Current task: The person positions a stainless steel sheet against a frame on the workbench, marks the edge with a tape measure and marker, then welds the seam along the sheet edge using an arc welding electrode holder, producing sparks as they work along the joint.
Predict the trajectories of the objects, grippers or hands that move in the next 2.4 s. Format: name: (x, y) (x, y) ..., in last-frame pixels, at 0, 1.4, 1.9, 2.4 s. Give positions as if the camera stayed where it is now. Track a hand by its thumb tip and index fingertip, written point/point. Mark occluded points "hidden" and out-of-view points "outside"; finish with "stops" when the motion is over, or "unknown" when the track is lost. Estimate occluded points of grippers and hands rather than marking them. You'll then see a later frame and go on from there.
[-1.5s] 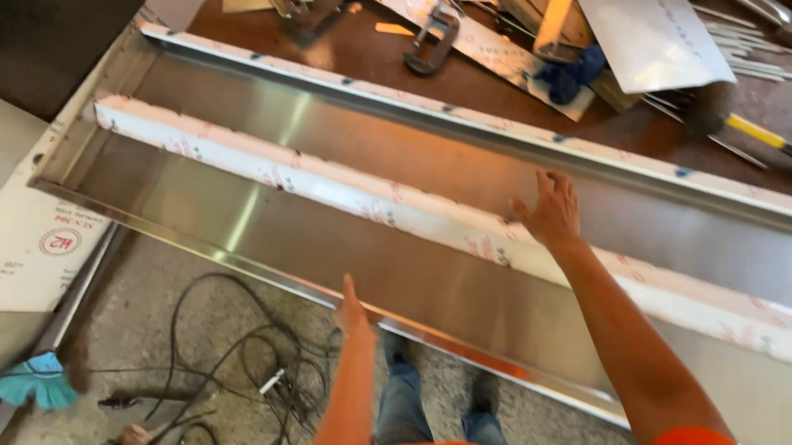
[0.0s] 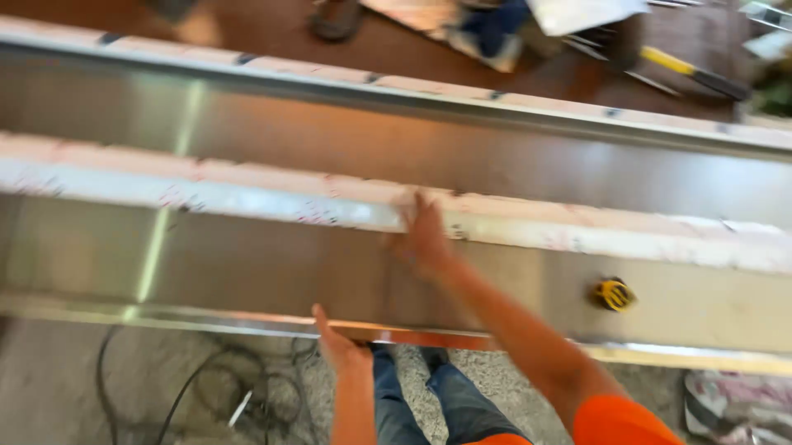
left hand: (315, 309)/(332, 303) outside unknown
right hand: (400, 243)/(411, 212) (418, 254)/(400, 242) (94, 273)/(127, 267) (133, 250)/(184, 218)

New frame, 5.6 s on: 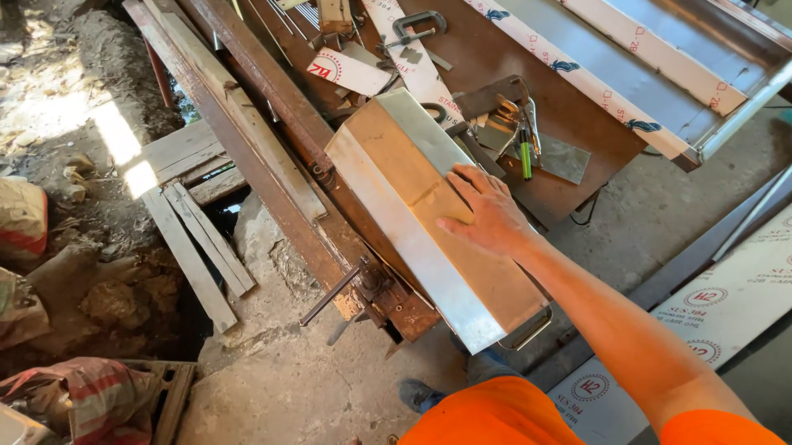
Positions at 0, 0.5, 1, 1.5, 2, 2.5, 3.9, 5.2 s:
black welding electrode holder: hidden hidden hidden hidden hidden hidden (637, 172) (595, 202)
silver welding ground clamp: hidden hidden hidden hidden hidden hidden (643, 188) (567, 203)
right hand: (441, 225)/(451, 175) (431, 220)/(441, 172) (436, 203)/(452, 157) (437, 256)/(436, 236) (605, 412)/(601, 422) outside (638, 273)/(637, 276) (596, 217)/(596, 213)

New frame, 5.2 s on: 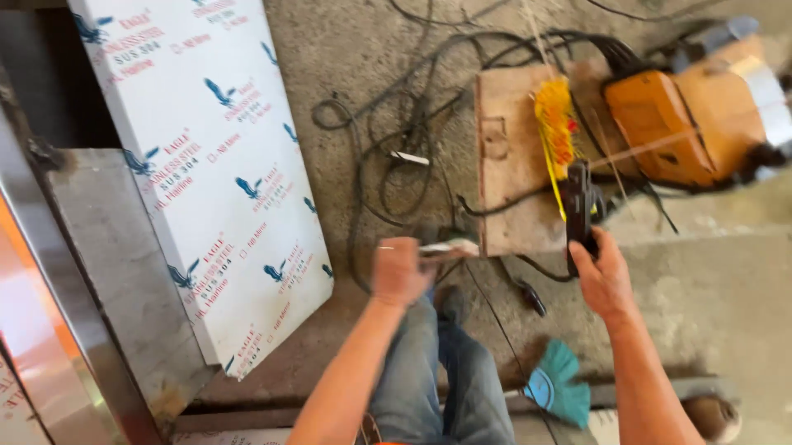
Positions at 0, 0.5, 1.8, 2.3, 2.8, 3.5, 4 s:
black welding electrode holder: (579, 213) (547, 298) (332, 203) (603, 393) outside outside outside
silver welding ground clamp: (443, 251) (189, 392) (263, 368) outside outside outside outside
dark round tape measure: (455, 235) (455, 235) (358, 232) (568, 337) (532, 373) stops
left hand: (428, 262)/(415, 254) (243, 336)/(217, 339) (313, 380)/(301, 365) outside outside outside outside
right hand: (575, 246)/(583, 232) (537, 311)/(543, 312) (343, 248)/(360, 219) (548, 390)/(575, 395) outside outside outside

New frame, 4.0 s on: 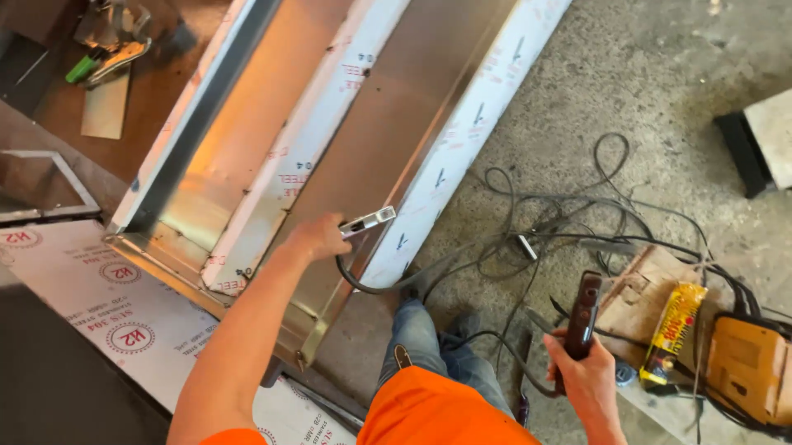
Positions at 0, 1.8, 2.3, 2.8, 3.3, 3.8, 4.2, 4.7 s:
black welding electrode holder: (580, 324) hidden hidden hidden outside outside outside outside
silver welding ground clamp: (366, 222) (375, 183) stops
left hand: (345, 248)/(341, 232) outside outside outside outside outside outside outside

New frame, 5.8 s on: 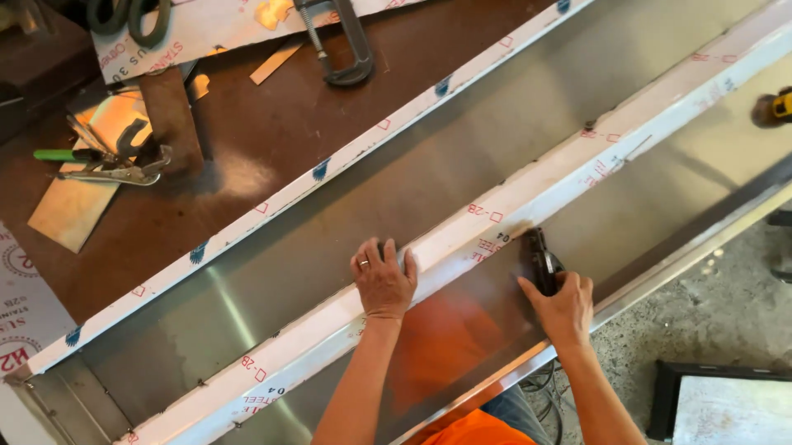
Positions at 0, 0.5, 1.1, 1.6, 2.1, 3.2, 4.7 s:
black welding electrode holder: (541, 262) (540, 282) (540, 282) (540, 282) (540, 282) (588, 409) outside
hammer with worn yellow handle: hidden hidden outside outside hidden (518, 300) (533, 260)
left hand: (408, 253)/(389, 241) (388, 241)/(375, 228) outside/(12, 24) (51, 11)/(42, 32) unknown
right hand: (525, 283)/(561, 280) (408, 222)/(423, 210) (390, 207)/(405, 208) (383, 201)/(397, 202) (375, 194)/(387, 193) outside/(653, 422) outside

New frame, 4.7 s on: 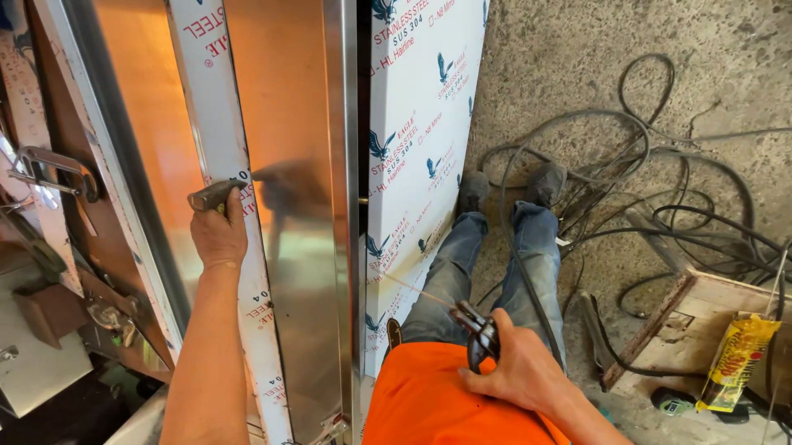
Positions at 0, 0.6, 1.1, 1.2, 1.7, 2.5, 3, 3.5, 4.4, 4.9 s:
black welding electrode holder: (479, 334) (455, 351) (455, 352) (456, 354) (455, 356) (460, 355) (461, 353) (461, 353) (461, 350) (476, 354)
left hand: (237, 191)/(228, 192) (231, 195)/(210, 199) (231, 195)/(211, 201) (232, 195)/(210, 201) (236, 194)/(215, 198) (236, 197)/(214, 202) (239, 194)/(215, 200) (239, 194)/(214, 200) (240, 195)/(218, 198) (241, 196)/(231, 197)
right hand: (463, 373)/(493, 338) (446, 392)/(464, 346) (447, 394)/(465, 350) (447, 395)/(467, 354) (447, 396)/(468, 356) (448, 395)/(470, 355) (447, 392)/(471, 352) (446, 393)/(472, 356) (442, 392)/(468, 350) (457, 384)/(479, 330)

